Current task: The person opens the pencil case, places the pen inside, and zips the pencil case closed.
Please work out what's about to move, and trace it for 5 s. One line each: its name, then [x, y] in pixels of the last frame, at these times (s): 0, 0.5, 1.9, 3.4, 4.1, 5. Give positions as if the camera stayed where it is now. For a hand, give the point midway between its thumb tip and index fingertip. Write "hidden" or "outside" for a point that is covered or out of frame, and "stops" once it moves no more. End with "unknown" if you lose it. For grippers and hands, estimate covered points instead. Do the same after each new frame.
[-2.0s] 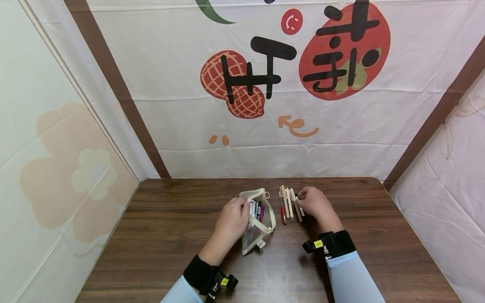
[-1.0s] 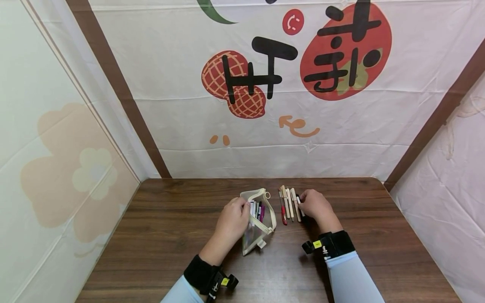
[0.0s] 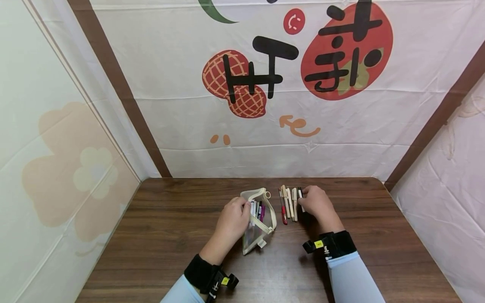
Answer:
black and white pen: [302, 205] [295, 194] [260, 211] hidden hidden hidden
right hand: [291, 196] [286, 189] [251, 207] [285, 197] [287, 199] [287, 200]

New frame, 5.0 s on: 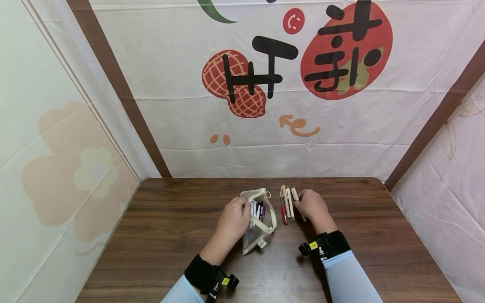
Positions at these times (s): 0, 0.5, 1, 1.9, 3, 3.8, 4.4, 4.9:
cream flat-ended pen: [299, 205] [296, 200] [284, 198] [263, 208] hidden hidden hidden hidden
right hand: [287, 200] [286, 195] [275, 189] [256, 197] [269, 197] [280, 199] [283, 199] [285, 188]

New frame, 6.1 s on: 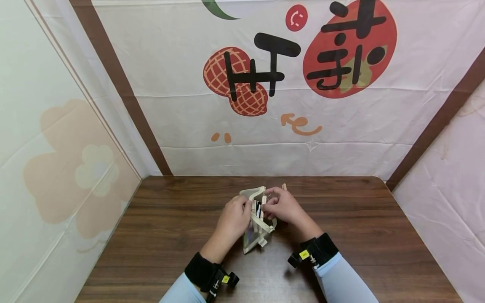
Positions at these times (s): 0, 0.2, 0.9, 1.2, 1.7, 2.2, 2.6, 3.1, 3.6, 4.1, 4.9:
tan-capped pen: [285, 188] [285, 188] [285, 188] [285, 188] [285, 188] [289, 200] [293, 199] [294, 200] [291, 196] [282, 198] [261, 208]
right hand: [252, 200] [250, 202] [251, 211] [256, 207] [273, 195] [277, 199] [282, 200] [283, 201] [280, 193] [272, 187] [252, 201]

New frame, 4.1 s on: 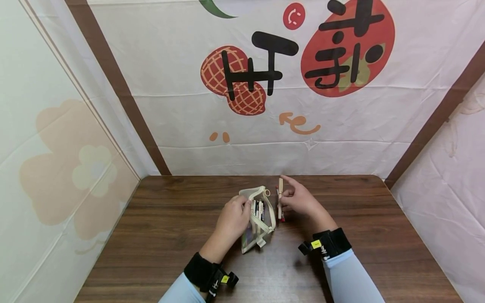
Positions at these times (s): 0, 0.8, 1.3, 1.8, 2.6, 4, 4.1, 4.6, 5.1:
tan-capped pen: [280, 198] [259, 207] [255, 211] [258, 212] [258, 212] [258, 212] [258, 212] [258, 212] hidden
red pen: [280, 208] [280, 208] [280, 208] [280, 208] [280, 205] [286, 205] [285, 205] [271, 201] [258, 210]
right hand: [271, 186] [251, 200] [248, 207] [258, 200] [270, 200] [275, 194] [275, 191] [264, 187] [249, 198]

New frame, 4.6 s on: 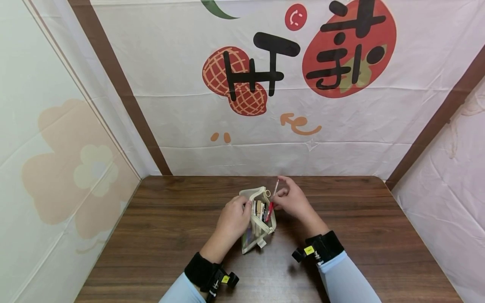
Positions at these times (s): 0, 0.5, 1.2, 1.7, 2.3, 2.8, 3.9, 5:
red pen: [272, 201] [259, 211] [256, 216] hidden hidden hidden hidden hidden
left hand: [241, 203] [241, 204] [240, 204] [240, 203] [240, 204] [242, 203] [249, 181] [245, 184]
right hand: [265, 188] [250, 199] [247, 205] [261, 200] [259, 207] [257, 200] [251, 198] [247, 185]

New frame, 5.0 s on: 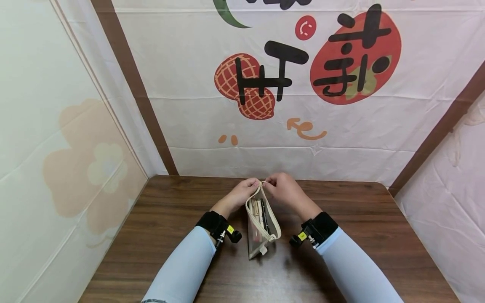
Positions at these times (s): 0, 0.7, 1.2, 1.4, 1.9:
cream mesh pencil case: [261, 221] [263, 219] [258, 213] [253, 211] [251, 209]
left hand: [251, 185] [248, 182] [239, 177] [235, 175] [231, 174]
right hand: [253, 186] [252, 197] [254, 212] [255, 219] [260, 232]

